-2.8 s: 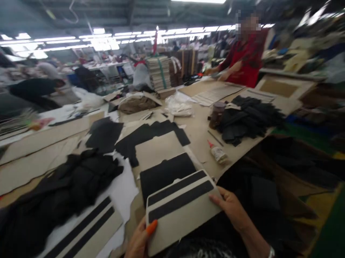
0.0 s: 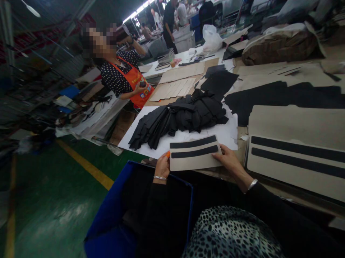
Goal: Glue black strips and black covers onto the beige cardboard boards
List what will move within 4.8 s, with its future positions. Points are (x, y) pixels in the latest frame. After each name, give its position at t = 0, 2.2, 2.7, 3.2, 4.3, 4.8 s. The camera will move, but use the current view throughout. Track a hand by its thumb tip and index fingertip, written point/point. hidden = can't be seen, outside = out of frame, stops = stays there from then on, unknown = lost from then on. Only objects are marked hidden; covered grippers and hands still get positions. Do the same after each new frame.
black-backed beige board with two black strips: (194, 153) hidden (303, 197) (323, 160) (305, 153) (302, 157)
stack of black-covered boards: (294, 185) (294, 185) hidden hidden (281, 166) (286, 169)
right hand: (212, 153)/(212, 146) (292, 197)/(335, 158) outside outside outside outside

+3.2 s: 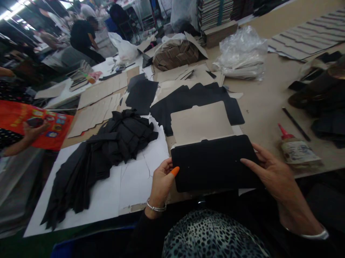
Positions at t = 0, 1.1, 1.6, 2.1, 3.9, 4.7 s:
black-backed beige board with two black strips: (215, 164) (207, 158) (209, 159) (211, 161) (210, 160) (206, 163)
stack of black-covered boards: hidden (206, 166) (211, 166) (214, 164) (208, 158) (207, 159)
left hand: (182, 168)/(178, 158) (177, 157)/(173, 147) (179, 159)/(174, 149) (171, 164)/(173, 159) (186, 160)/(187, 157) (174, 167)/(176, 165)
right hand: (243, 159)/(248, 142) (244, 151)/(246, 138) (241, 154)/(246, 142) (244, 154)/(247, 145) (233, 147)/(236, 149) (226, 151)/(227, 155)

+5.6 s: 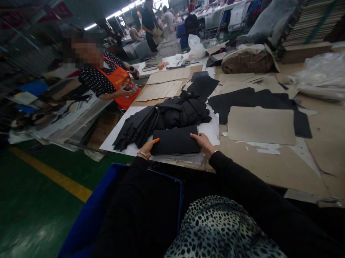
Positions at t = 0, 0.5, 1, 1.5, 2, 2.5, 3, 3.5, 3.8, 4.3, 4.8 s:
black-backed beige board with two black strips: (176, 140) (175, 140) (175, 141) (179, 139) (177, 137) (176, 134) (173, 133) (175, 135) (176, 135) (182, 140) (177, 143)
stack of black-covered boards: (176, 145) (176, 144) (176, 144) (182, 142) (182, 138) (180, 135) (178, 134) (179, 137) (180, 137) (183, 142) (177, 145)
left hand: (160, 139)/(160, 139) (159, 140)/(160, 140) (160, 137)/(154, 132) (198, 155)/(193, 139) (195, 148)/(190, 137) (190, 142)/(183, 136) (189, 140)/(182, 136) (195, 147)/(190, 136) (194, 144)/(190, 137) (189, 149)/(187, 143) (178, 160)/(183, 160)
right hand: (191, 134)/(194, 135) (191, 134)/(195, 134) (193, 133)/(195, 135) (204, 124)/(195, 132) (209, 120)/(196, 129) (208, 122)/(196, 128) (196, 131)/(196, 130) (198, 136)/(195, 134) (198, 137)/(196, 135) (206, 136)/(204, 138) (192, 127)/(191, 126)

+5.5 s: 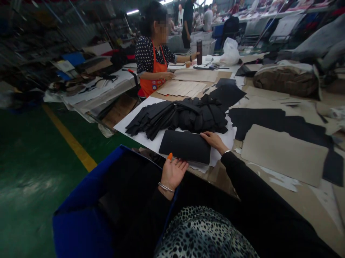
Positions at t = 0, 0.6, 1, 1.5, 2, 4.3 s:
left hand: (172, 155)/(179, 155) (172, 155)/(179, 156) (171, 158)/(178, 156) (171, 158)/(178, 157) (171, 157)/(179, 156) (194, 163)/(196, 160)
right hand: (201, 134)/(201, 136) (200, 133)/(200, 137) (201, 134)/(200, 137) (201, 133)/(200, 137) (201, 133)/(200, 136) (217, 140)/(215, 140)

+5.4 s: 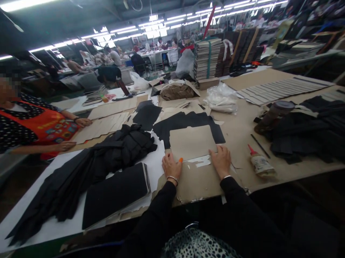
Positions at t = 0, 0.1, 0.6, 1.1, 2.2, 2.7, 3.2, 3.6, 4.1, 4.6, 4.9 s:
plain beige cardboard board: (192, 143) (192, 143) (192, 141) (192, 143) (196, 167) (197, 170) stops
glue bottle with red nozzle: (261, 164) (261, 164) (261, 164) (261, 164) (264, 162) (264, 163) (212, 173) (196, 175) (193, 174) (192, 175) (190, 177)
left hand: (180, 159)/(173, 153) (179, 159)/(172, 153) (178, 158)/(171, 150) (175, 158)/(173, 151) (176, 181)/(176, 174) (176, 183)/(177, 177) (179, 185)/(180, 179) (180, 187)/(183, 183) stops
right hand: (212, 149)/(216, 145) (212, 149)/(216, 145) (213, 148)/(216, 144) (217, 146)/(215, 145) (258, 165)/(277, 158) (255, 164)/(272, 161) (210, 180)/(213, 168) (193, 180)/(194, 172) (190, 180)/(190, 172) (190, 181)/(187, 174) (190, 184)/(186, 176)

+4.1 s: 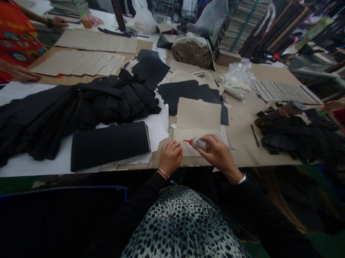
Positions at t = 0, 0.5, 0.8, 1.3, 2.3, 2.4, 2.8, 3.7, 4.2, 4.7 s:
glue bottle with red nozzle: (199, 144) (197, 144) (196, 146) (196, 147) (200, 146) (199, 145) (197, 146) (243, 147) (230, 148) (226, 146)
left hand: (181, 153)/(184, 150) (181, 153)/(184, 150) (181, 152)/(184, 150) (181, 152)/(184, 150) (181, 152)/(184, 150) (181, 152)/(184, 150) (181, 152)/(184, 150) (183, 152)/(185, 147) (207, 162)/(210, 151) unknown
right hand: (198, 148)/(200, 141) (198, 149)/(197, 142) (197, 151)/(195, 144) (198, 153)/(196, 146) (202, 152)/(200, 145) (201, 151)/(199, 144) (198, 151)/(196, 145) (240, 151)/(248, 143) (232, 152)/(233, 144) (228, 150)/(228, 143)

